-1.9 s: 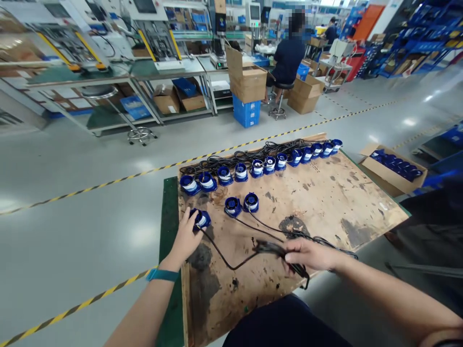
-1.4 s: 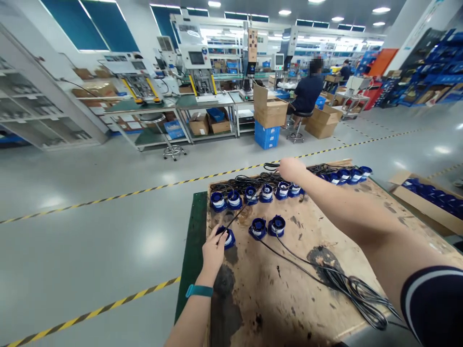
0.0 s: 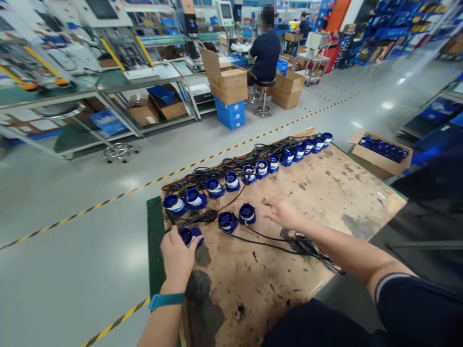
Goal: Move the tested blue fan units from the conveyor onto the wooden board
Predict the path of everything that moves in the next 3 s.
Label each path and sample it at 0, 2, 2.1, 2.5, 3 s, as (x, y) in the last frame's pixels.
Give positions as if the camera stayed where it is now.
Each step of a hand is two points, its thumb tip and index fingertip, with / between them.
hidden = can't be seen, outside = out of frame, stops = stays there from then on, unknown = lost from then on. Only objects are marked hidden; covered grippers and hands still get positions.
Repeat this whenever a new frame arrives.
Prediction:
pair of blue fan units with cords: (237, 218) (243, 212) (243, 214) (240, 219) (225, 227)
right hand: (261, 215)/(261, 206) (312, 277)/(308, 258) (322, 291)/(315, 282) (295, 222)/(292, 216) (214, 193)/(214, 190)

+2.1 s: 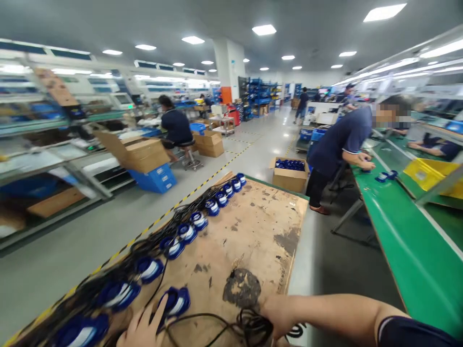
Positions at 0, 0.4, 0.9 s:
pair of blue fan units with cords: (171, 305) (159, 319) outside
right hand: (278, 339)/(271, 331) (193, 293)/(187, 289) (98, 313)/(98, 308)

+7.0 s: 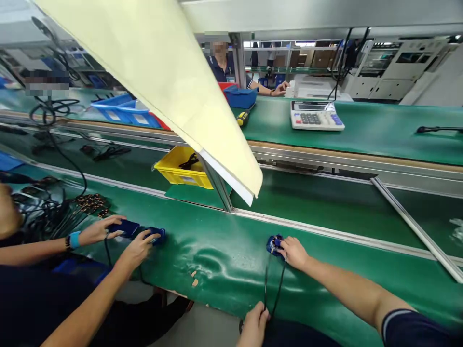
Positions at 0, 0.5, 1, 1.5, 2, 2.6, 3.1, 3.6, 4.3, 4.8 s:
pair of blue fan units with cords: (276, 245) (305, 249) (299, 253) (307, 258) (307, 258) (307, 258) hidden hidden outside hidden
pair of blue fan units with cords: (141, 232) (141, 232) (141, 232) (141, 232) (247, 237) (253, 240) (251, 256) (212, 312) hidden hidden
right hand: (278, 250)/(280, 249) (311, 254)/(312, 253) (305, 257)/(307, 256) (313, 265)/(315, 264) stops

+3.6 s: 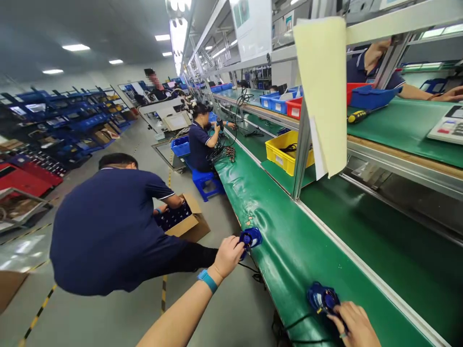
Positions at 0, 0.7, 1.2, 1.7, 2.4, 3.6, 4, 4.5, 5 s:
pair of blue fan units with cords: (249, 240) (126, 325) hidden hidden hidden hidden hidden hidden hidden
left hand: (241, 249)/(244, 247) outside unknown

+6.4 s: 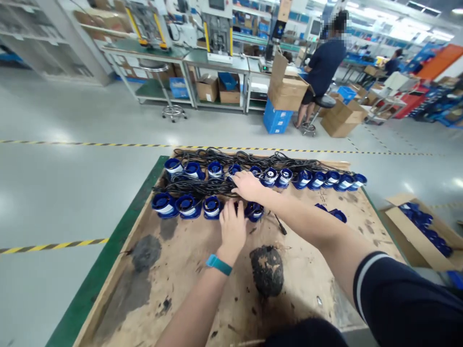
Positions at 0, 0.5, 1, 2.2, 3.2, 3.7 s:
pair of blue fan units with cords: (331, 213) (331, 213) (331, 213) (330, 219) (338, 219) (306, 217)
left hand: (244, 218)/(242, 203) (251, 211)/(248, 200) (251, 200)/(246, 196) (324, 223)/(331, 214) (320, 219)/(319, 220) (294, 225)/(294, 221)
right hand: (237, 191)/(238, 184) (283, 210)/(280, 198) (266, 205)/(265, 207) (413, 305)/(405, 296) outside (388, 168)/(385, 170)

